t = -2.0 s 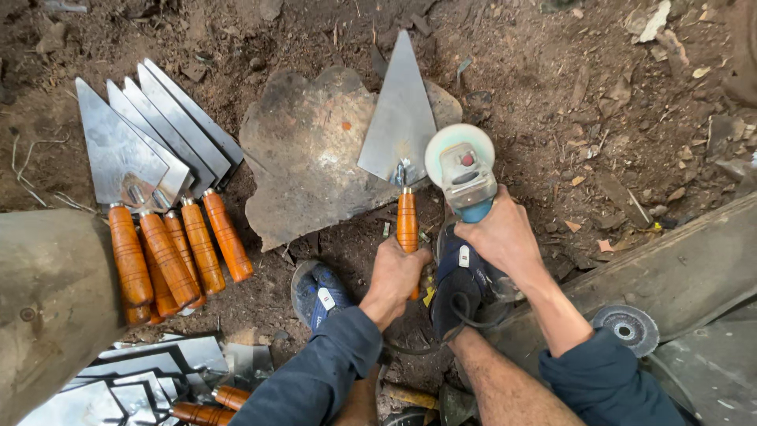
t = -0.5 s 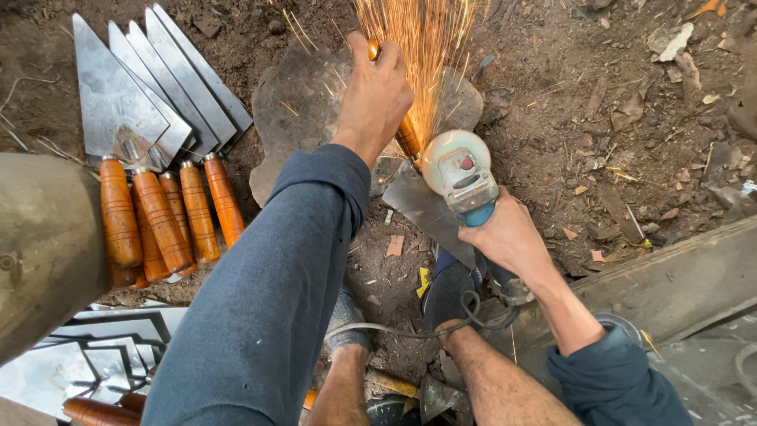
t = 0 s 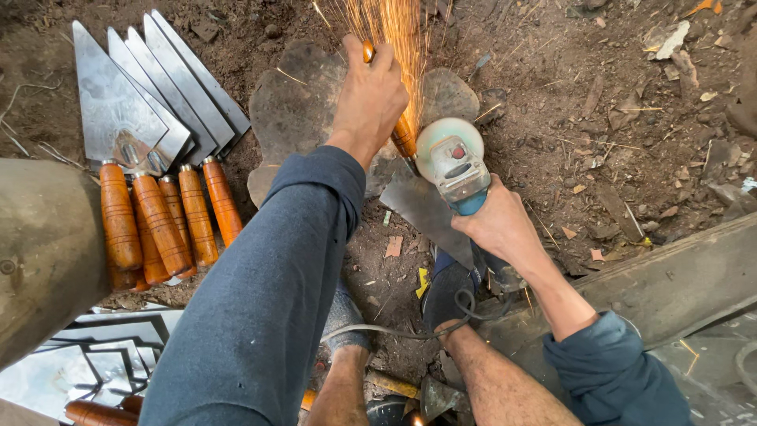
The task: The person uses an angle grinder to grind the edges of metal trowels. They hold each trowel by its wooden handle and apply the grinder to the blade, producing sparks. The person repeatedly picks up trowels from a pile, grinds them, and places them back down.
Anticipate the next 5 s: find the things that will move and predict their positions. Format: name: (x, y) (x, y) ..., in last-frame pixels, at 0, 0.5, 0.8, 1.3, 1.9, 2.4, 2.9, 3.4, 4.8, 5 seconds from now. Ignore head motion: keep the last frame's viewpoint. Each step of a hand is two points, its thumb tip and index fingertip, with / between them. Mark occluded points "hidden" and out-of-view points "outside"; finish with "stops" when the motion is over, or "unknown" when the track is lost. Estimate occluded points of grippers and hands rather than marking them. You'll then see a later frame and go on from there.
blue angle grinder: (462, 182) (458, 174) (457, 173) (461, 176) (462, 177) (466, 182) (473, 187) (472, 189) (548, 194) (563, 207)
steel trowel with wooden handle: (413, 163) (412, 163) (414, 164) (415, 163) (415, 163) (414, 161) (421, 161) (421, 160) (249, 345) outside
left hand: (383, 98)/(380, 90) (384, 98)/(379, 86) (384, 97)/(381, 87) (384, 101)/(381, 88) (384, 101)/(381, 90) (380, 103)/(375, 89) (365, 118)/(363, 110) (366, 118)/(365, 110) (295, 315)/(283, 290) outside
right hand: (455, 219)/(479, 186) (452, 212)/(478, 178) (450, 209)/(476, 175) (453, 211)/(482, 180) (456, 213)/(480, 184) (456, 218)/(487, 187) (461, 221)/(492, 195) (462, 222)/(491, 194) (533, 194)/(536, 177) (557, 207)/(555, 199)

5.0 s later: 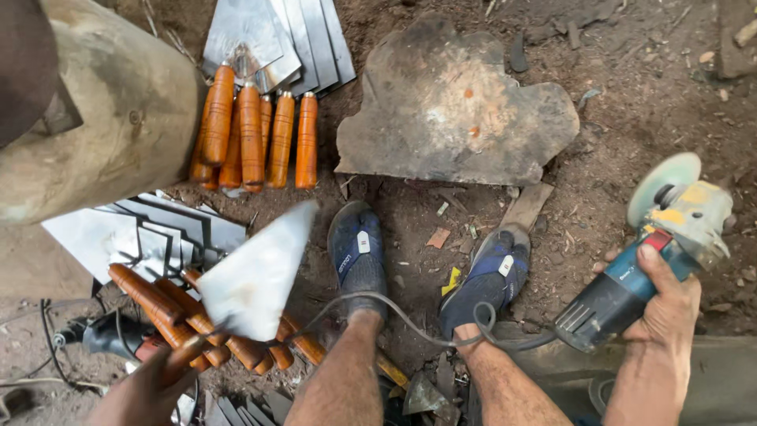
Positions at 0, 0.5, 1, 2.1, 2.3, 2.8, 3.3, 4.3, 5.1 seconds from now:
blue angle grinder: (648, 254) (607, 249) (594, 248) (484, 259) (479, 266) (457, 275) (447, 288) stops
steel trowel with wooden handle: (227, 322) (67, 313) (151, 257) stops
left hand: (235, 357)/(213, 338) (358, 336)/(341, 327) (321, 316)/(298, 308) (455, 189)/(492, 210) (461, 198)/(487, 211) (454, 200)/(485, 217) (448, 220)/(480, 237) (452, 225)/(483, 246) (454, 225)/(483, 245)
right hand: (643, 252)/(640, 245) (601, 253)/(596, 238) (610, 247)/(578, 234) (496, 290)/(455, 258) (500, 303)/(446, 277) (453, 314)/(432, 288) (511, 208)/(537, 164) (523, 206)/(554, 149) (523, 205)/(553, 146)

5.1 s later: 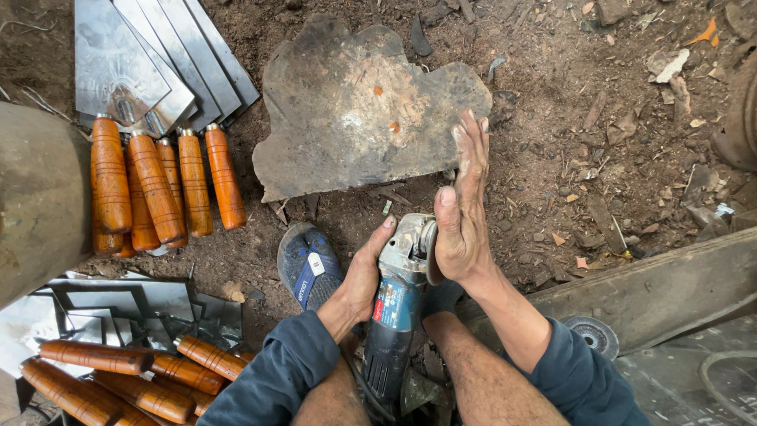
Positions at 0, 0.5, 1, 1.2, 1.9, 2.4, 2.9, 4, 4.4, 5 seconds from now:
blue angle grinder: (399, 293) (399, 293) (400, 295) (402, 291) (405, 276) (397, 281) (394, 276) (402, 255) (397, 257) (387, 273)
left hand: (390, 220)/(423, 232) (385, 217)/(426, 234) (390, 222)/(432, 243) (387, 222)/(419, 229) (405, 248)/(416, 219) (376, 210)/(420, 219) (371, 216)/(395, 196) (377, 195)/(414, 194) (367, 209)/(389, 185) (353, 191)/(418, 224)
right hand: (447, 193)/(462, 128) (503, 169)/(493, 119) (464, 173)/(454, 153) (473, 174)/(452, 160) (465, 190)/(426, 180) (422, 220)/(422, 171) (435, 195)/(417, 153) (435, 205)/(441, 144) (409, 217)/(442, 143) (443, 264)/(401, 228)

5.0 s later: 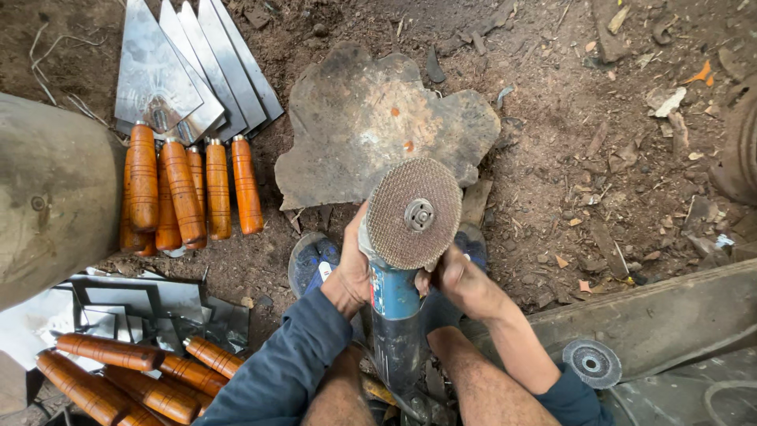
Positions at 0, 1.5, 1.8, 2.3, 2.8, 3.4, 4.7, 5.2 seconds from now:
blue angle grinder: (399, 275) (496, 192) (491, 210) (497, 216) (492, 211) (531, 211) (474, 217) (475, 208)
steel trowel with wooden handle: (141, 118) (141, 118) (141, 118) (141, 118) (141, 118) (132, 123) (430, 191) (431, 189)
left hand: (373, 194)/(432, 227) (490, 307)/(473, 227) (481, 294)/(447, 242) (477, 304)/(465, 260) (469, 303)/(447, 248) (166, 150)/(110, 139) (446, 252)/(441, 249) (448, 249)/(442, 246)
right hand: (453, 268)/(413, 236) (543, 211)/(476, 198) (530, 206)/(474, 194) (527, 222)/(477, 204) (543, 208)/(478, 197) (521, 224)/(510, 199) (469, 254)/(494, 231) (469, 244)/(496, 219)

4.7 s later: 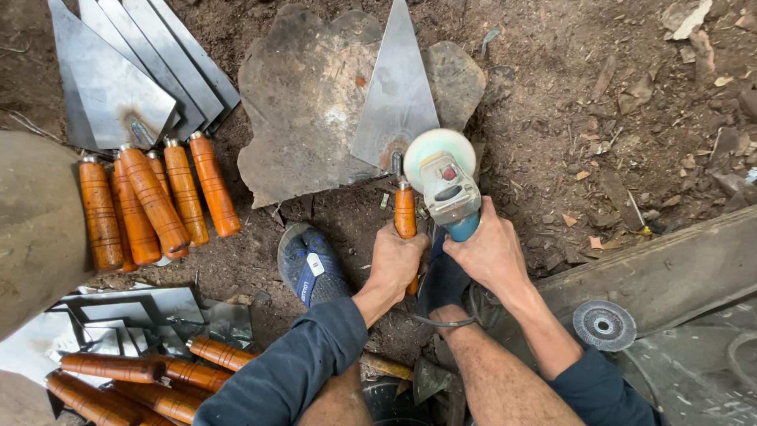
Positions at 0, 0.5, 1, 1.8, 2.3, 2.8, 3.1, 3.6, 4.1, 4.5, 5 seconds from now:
blue angle grinder: (451, 196) (451, 185) (449, 201) (446, 160) (440, 165) (443, 164) (448, 163) (454, 168) (455, 176) (450, 189) (452, 173)
right hand: (448, 239)/(475, 208) (448, 228)/(476, 193) (447, 245)/(478, 205) (452, 208)/(483, 155) (445, 209)/(471, 170) (443, 212)/(476, 168) (444, 210)/(479, 171) (449, 214)/(479, 178) (450, 220)/(480, 189) (451, 230)/(478, 192) (450, 220)/(478, 182)

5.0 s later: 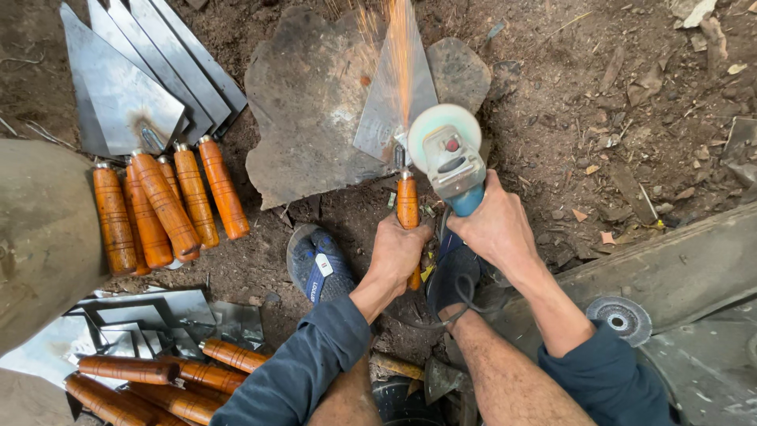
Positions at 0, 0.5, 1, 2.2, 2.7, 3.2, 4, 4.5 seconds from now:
blue angle grinder: (455, 173) (474, 184) (464, 175) (458, 163) (452, 154) (453, 151) (456, 166) (462, 167)
left hand: (431, 228)/(424, 223) (324, 157)/(325, 154) (373, 87)/(366, 83) (376, 90)/(368, 88) (368, 92)/(363, 89) (374, 93)/(367, 88) (359, 104)/(353, 99) (358, 108)/(352, 104)
right hand: (454, 220)/(482, 181) (468, 228)/(491, 193) (463, 222)/(484, 187) (462, 210)/(487, 172) (456, 203)/(483, 160) (452, 199)/(478, 162) (454, 212)/(491, 167) (454, 209)/(485, 179)

